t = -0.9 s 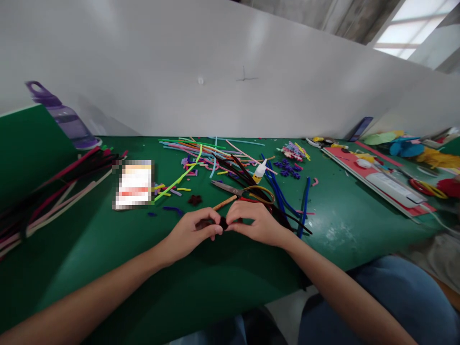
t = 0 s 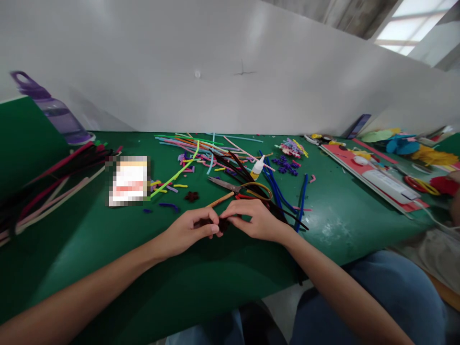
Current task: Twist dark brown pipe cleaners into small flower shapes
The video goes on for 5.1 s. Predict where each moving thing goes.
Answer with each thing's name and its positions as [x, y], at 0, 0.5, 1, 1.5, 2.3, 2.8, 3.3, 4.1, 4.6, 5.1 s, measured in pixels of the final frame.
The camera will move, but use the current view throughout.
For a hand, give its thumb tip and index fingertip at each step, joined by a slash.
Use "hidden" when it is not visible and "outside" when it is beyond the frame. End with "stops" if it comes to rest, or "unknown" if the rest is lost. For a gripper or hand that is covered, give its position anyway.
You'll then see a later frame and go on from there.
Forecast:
left hand: [220, 226]/[217, 229] [221, 226]/[219, 230] [216, 212]/[216, 212] [220, 220]/[219, 223] [221, 228]/[221, 231] [222, 228]/[220, 228] [222, 231]/[219, 236] [221, 225]/[223, 228] [220, 221]/[218, 228] [220, 220]/[217, 230]
right hand: [230, 218]/[221, 222] [230, 216]/[223, 223] [227, 219]/[224, 221] [226, 220]/[226, 223] [227, 225]/[225, 228] [228, 227]/[227, 227] [228, 227]/[213, 227] [227, 224]/[227, 230] [221, 234]/[212, 216] [223, 228]/[216, 218]

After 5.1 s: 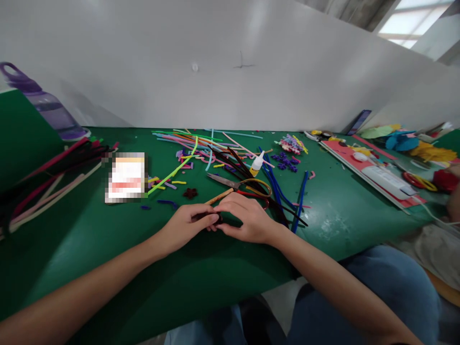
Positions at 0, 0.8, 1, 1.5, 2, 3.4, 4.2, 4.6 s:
left hand: [219, 216]/[216, 227] [217, 218]/[212, 232] [217, 219]/[212, 234] [220, 219]/[219, 224] [220, 221]/[216, 229] [221, 221]/[214, 231] [222, 225]/[216, 229] [222, 226]/[218, 226]
right hand: [221, 224]/[215, 214] [223, 226]/[217, 219] [223, 226]/[219, 222] [221, 226]/[224, 219] [225, 220]/[218, 217] [225, 219]/[219, 219] [226, 220]/[229, 225] [227, 220]/[222, 221]

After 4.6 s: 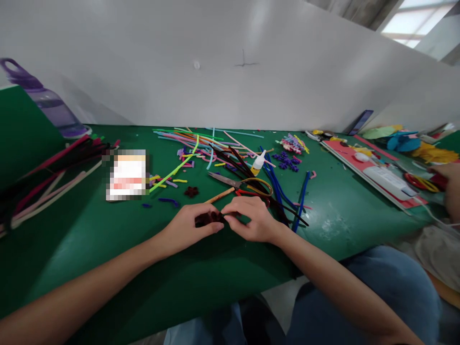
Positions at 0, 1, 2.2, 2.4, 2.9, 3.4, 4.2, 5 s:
left hand: [223, 225]/[219, 224] [221, 217]/[217, 224] [216, 216]/[219, 213] [216, 215]/[219, 214] [218, 217]/[219, 215] [216, 216]/[218, 220] [216, 215]/[215, 210] [217, 218]/[218, 209]
right hand: [228, 218]/[223, 219] [222, 225]/[220, 214] [228, 217]/[223, 214] [229, 217]/[224, 216] [229, 215]/[224, 214] [229, 218]/[221, 216] [226, 218]/[224, 208] [221, 222]/[226, 213]

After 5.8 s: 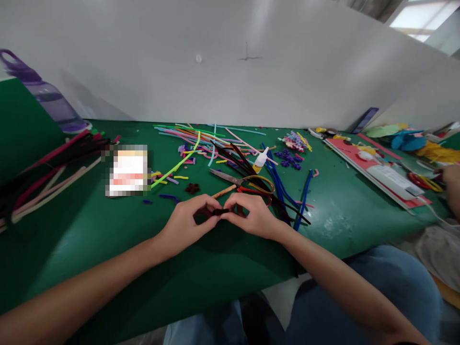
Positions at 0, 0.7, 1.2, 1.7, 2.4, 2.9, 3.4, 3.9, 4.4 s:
left hand: [218, 216]/[221, 211] [219, 209]/[215, 203] [221, 213]/[223, 206] [221, 212]/[223, 207] [223, 212]/[222, 206] [222, 213]/[221, 213] [220, 207]/[223, 206] [224, 215]/[221, 209] [223, 212]/[225, 206]
right hand: [223, 217]/[226, 214] [222, 211]/[227, 215] [222, 212]/[226, 220] [224, 211]/[227, 219] [230, 210]/[222, 213] [228, 214]/[223, 213] [232, 210]/[230, 208] [230, 213]/[226, 215] [234, 206]/[232, 209]

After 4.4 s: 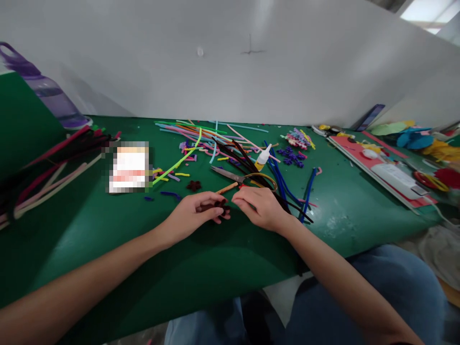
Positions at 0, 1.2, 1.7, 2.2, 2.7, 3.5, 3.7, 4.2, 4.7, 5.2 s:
dark brown pipe cleaner flower: [221, 205] [209, 204] [218, 207] [220, 214] [218, 211] [217, 216] [218, 210] stops
left hand: [225, 209]/[226, 203] [222, 207]/[217, 204] [226, 211]/[223, 214] [225, 220]/[221, 225] [224, 217]/[219, 222] [226, 226]/[224, 230] [224, 215]/[221, 221] stops
right hand: [236, 203]/[233, 206] [227, 201]/[231, 213] [229, 209]/[229, 214] [231, 219]/[230, 226] [228, 214]/[222, 216] [223, 214]/[220, 213] [227, 213]/[222, 213] [227, 210]/[224, 214] [221, 211]/[230, 225] [225, 205]/[235, 222]

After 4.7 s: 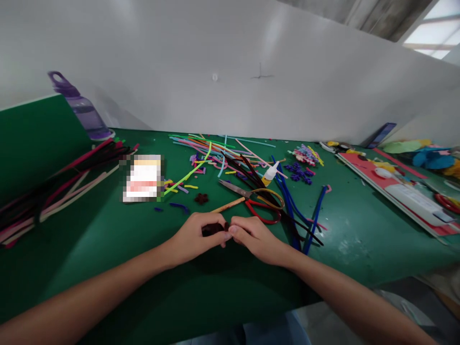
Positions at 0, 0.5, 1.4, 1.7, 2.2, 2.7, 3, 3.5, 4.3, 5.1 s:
dark brown pipe cleaner flower: [221, 229] [224, 227] [228, 226] [225, 227] [225, 228] [231, 226] stops
left hand: [232, 234]/[226, 239] [231, 232]/[228, 238] [231, 230]/[229, 236] [232, 233]/[226, 241] [233, 234]/[227, 242] [229, 224]/[227, 239] [232, 229]/[232, 230] [231, 229]/[230, 233] [232, 230]/[228, 227] [228, 219]/[227, 225]
right hand: [229, 228]/[237, 243] [233, 222]/[243, 240] [236, 222]/[236, 229] [231, 227]/[241, 239] [232, 228]/[241, 242] [228, 234]/[235, 232] [234, 229]/[233, 235] [237, 230]/[236, 241] [232, 227]/[236, 237] [237, 216]/[237, 232]

